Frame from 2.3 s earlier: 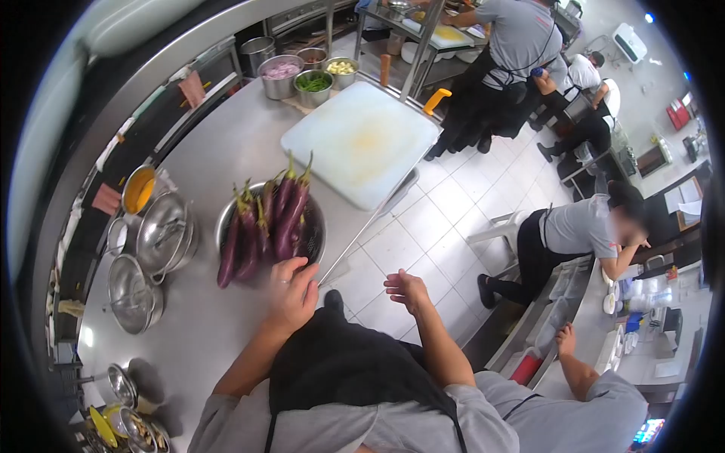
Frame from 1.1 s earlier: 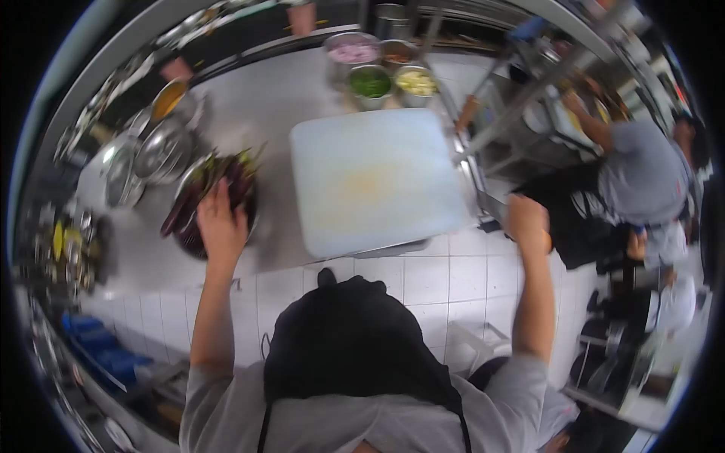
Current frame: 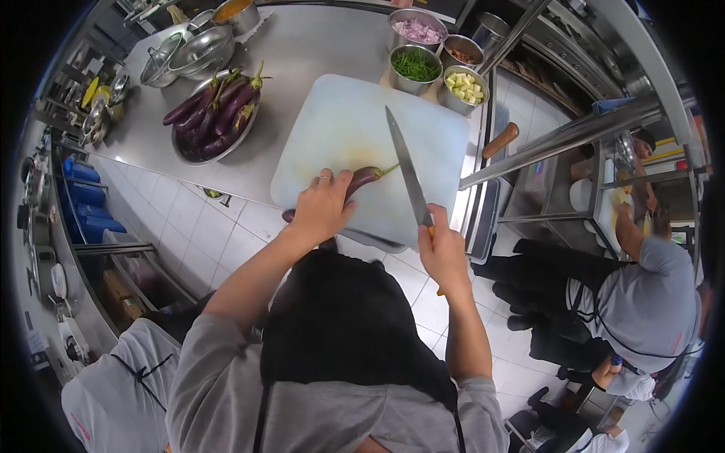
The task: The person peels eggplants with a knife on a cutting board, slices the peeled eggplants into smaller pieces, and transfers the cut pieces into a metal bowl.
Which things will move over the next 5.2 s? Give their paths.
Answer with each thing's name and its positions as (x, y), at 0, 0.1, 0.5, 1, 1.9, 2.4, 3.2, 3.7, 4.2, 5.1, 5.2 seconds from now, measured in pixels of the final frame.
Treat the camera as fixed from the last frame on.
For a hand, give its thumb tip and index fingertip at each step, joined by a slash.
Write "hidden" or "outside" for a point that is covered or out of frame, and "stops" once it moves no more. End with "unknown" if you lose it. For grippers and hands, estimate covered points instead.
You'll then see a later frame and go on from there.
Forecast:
chef's knife with orange handle: (416, 195) (409, 191) (419, 160) (437, 170) (432, 223) (418, 208) (397, 127) (397, 127) (392, 125) (421, 203) (419, 202)
long curved purple eggplant: (340, 187) (341, 185) (353, 178) (372, 220) (381, 188) (382, 187) (322, 246) (352, 181) (369, 173) (347, 185) (347, 182)
green eggplant stem: (386, 171) (385, 169) (385, 163) (417, 192) (412, 176) (416, 175) (422, 179) (485, 221) hidden hidden hidden
left hand: (348, 201)/(350, 173) (351, 198)/(353, 172) (357, 189)/(360, 164) (389, 234)/(380, 207) (392, 196)/(396, 187) (389, 199)/(394, 183) (321, 216)/(315, 197) (356, 163)/(327, 149) (378, 189)/(354, 160) (345, 212)/(360, 180) (342, 208)/(359, 177)
right hand: (424, 228)/(431, 211) (421, 225)/(427, 211) (428, 192)/(435, 177) (413, 223)/(403, 197) (443, 258)/(447, 237) (438, 243)/(435, 226) (400, 199)/(399, 190) (490, 224)/(491, 223) (422, 157)/(417, 132) (424, 215)/(424, 183) (423, 213)/(421, 180)

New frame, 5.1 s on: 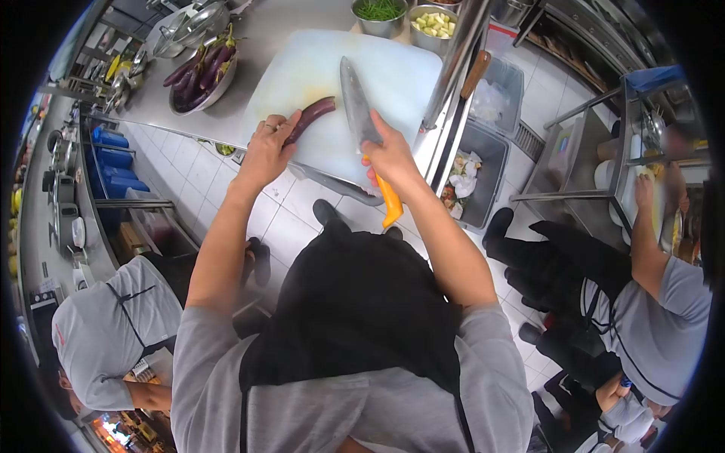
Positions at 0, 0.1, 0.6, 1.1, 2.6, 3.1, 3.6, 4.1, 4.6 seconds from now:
chef's knife with orange handle: (365, 134) (363, 133) (356, 128) (355, 136) (372, 147) (370, 154) (369, 166) (372, 165) (367, 175)
long curved purple eggplant: (299, 122) (300, 120) (298, 119) (300, 123) (321, 124) (316, 131) (317, 129) (318, 122) (318, 118)
left hand: (289, 145)/(299, 112) (287, 142)/(299, 109) (286, 140)/(299, 108) (288, 142)/(301, 111) (321, 141)/(327, 110) (301, 161)/(308, 133) (300, 158)/(310, 132) (295, 148)/(300, 126) (290, 151)/(298, 131)
right hand: (365, 146)/(374, 116) (365, 144)/(372, 113) (356, 137)/(364, 107) (354, 143)/(365, 113) (373, 156)/(375, 126) (372, 165)/(370, 135) (374, 180)/(368, 150) (376, 176)/(370, 145) (373, 184)/(367, 153)

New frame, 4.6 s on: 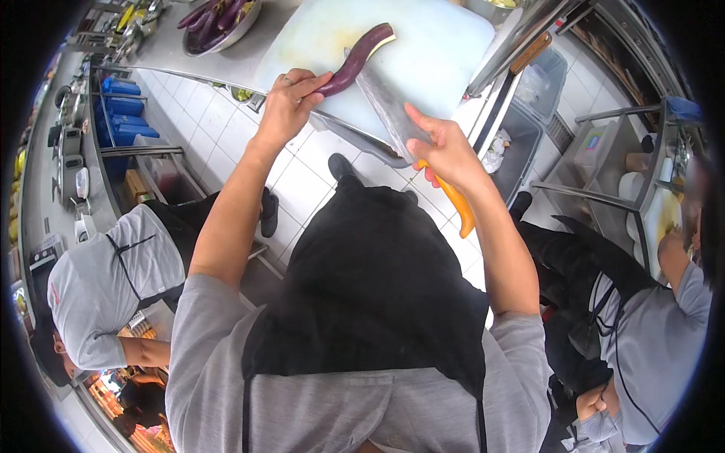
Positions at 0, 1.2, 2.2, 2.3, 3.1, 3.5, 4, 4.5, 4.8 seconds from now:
chef's knife with orange handle: (406, 134) (416, 149) (409, 160) (404, 158) (377, 139) (409, 153) (452, 138) (453, 117) (457, 116)
long curved purple eggplant: (352, 66) (361, 60) (356, 60) (357, 58) (366, 46) stops
eggplant half with pale flesh: hidden hidden hidden hidden (335, 29) (301, 34) stops
left hand: (318, 97)/(330, 76) (339, 99)/(339, 79) (346, 90)/(343, 79) (351, 88)/(346, 76) (370, 67)/(351, 42) (296, 58)/(285, 47) (353, 124)/(341, 116) (342, 401)/(345, 380) (376, 82)/(344, 83)
right hand: (411, 145)/(407, 110) (419, 160)/(415, 123) (416, 178)/(409, 138) (411, 169)/(403, 131) (393, 158)/(381, 117) (423, 180)/(417, 138) (454, 165)/(452, 138) (456, 136)/(454, 116) (461, 135)/(465, 126)

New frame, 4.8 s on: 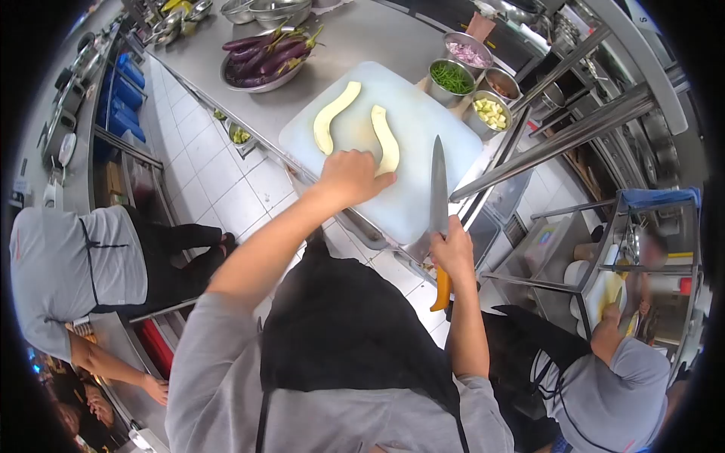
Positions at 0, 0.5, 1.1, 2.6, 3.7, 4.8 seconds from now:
chef's knife with orange handle: (438, 217) (434, 219) (438, 225) (435, 226) (409, 152) (421, 172)
long curved purple eggplant: (389, 145) (375, 134) (380, 150) (386, 169) (360, 122) (360, 122)
left hand: (389, 181)/(361, 173) (372, 152)/(363, 134) (370, 165)/(376, 144) (370, 194)/(374, 160) (290, 163)/(277, 126) (284, 319)/(276, 313)
right hand: (439, 233)/(443, 226) (429, 231)/(434, 215) (429, 233)/(437, 215) (428, 240)/(435, 220) (406, 167)/(422, 160) (348, 200)/(343, 196)

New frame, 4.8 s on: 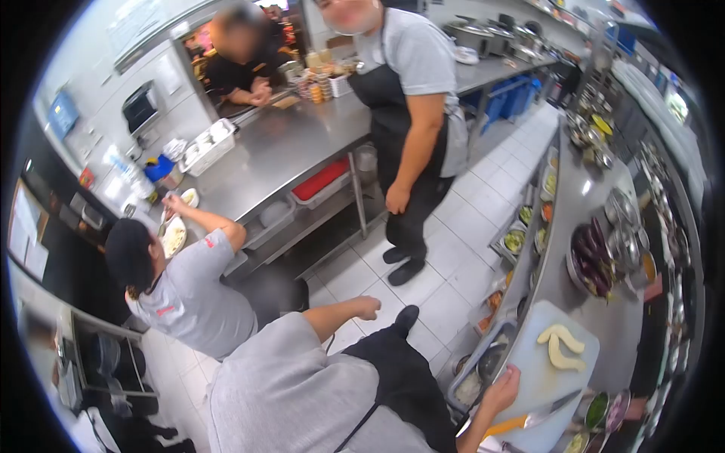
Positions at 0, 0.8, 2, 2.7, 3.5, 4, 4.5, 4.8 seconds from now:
chef's knife with orange handle: (536, 417) (548, 413) (512, 438) (521, 433) (523, 427) stops
long curved purple eggplant: (560, 359) (573, 363) (546, 385) (552, 381) (553, 385) (548, 389) stops
left hand: (374, 319)/(376, 309) (560, 362)/(569, 355) (546, 377)/(551, 388) (549, 379)/(557, 386) (550, 384)/(557, 393) (545, 389)/(553, 403) stops
right hand: (510, 371)/(509, 366) (520, 416)/(536, 420) (510, 432)/(517, 441) (515, 430)/(532, 436) (520, 425)/(536, 431) (517, 424)/(533, 431) stops

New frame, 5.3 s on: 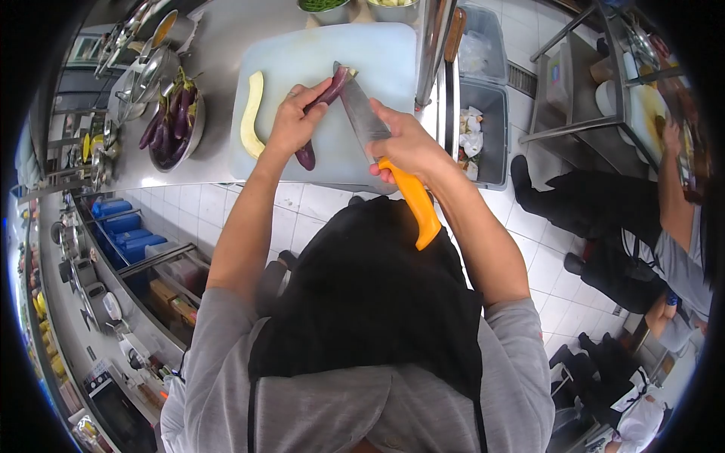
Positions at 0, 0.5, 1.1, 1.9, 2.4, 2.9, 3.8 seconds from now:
chef's knife with orange handle: (373, 136) (371, 138) (368, 146) (365, 159) (371, 169) (373, 170) (376, 187)
left hand: (320, 107)/(329, 81) (309, 118)/(308, 100) (305, 118)/(304, 97) (306, 119)/(308, 97) (306, 136)/(302, 107) (304, 143)/(303, 109) (306, 142)/(310, 105)
right hand: (369, 150)/(373, 107) (368, 153)/(373, 109) (364, 157)/(370, 116) (359, 170)/(360, 131) (365, 181)/(363, 137) (370, 185)/(363, 138) (378, 206)/(368, 154)

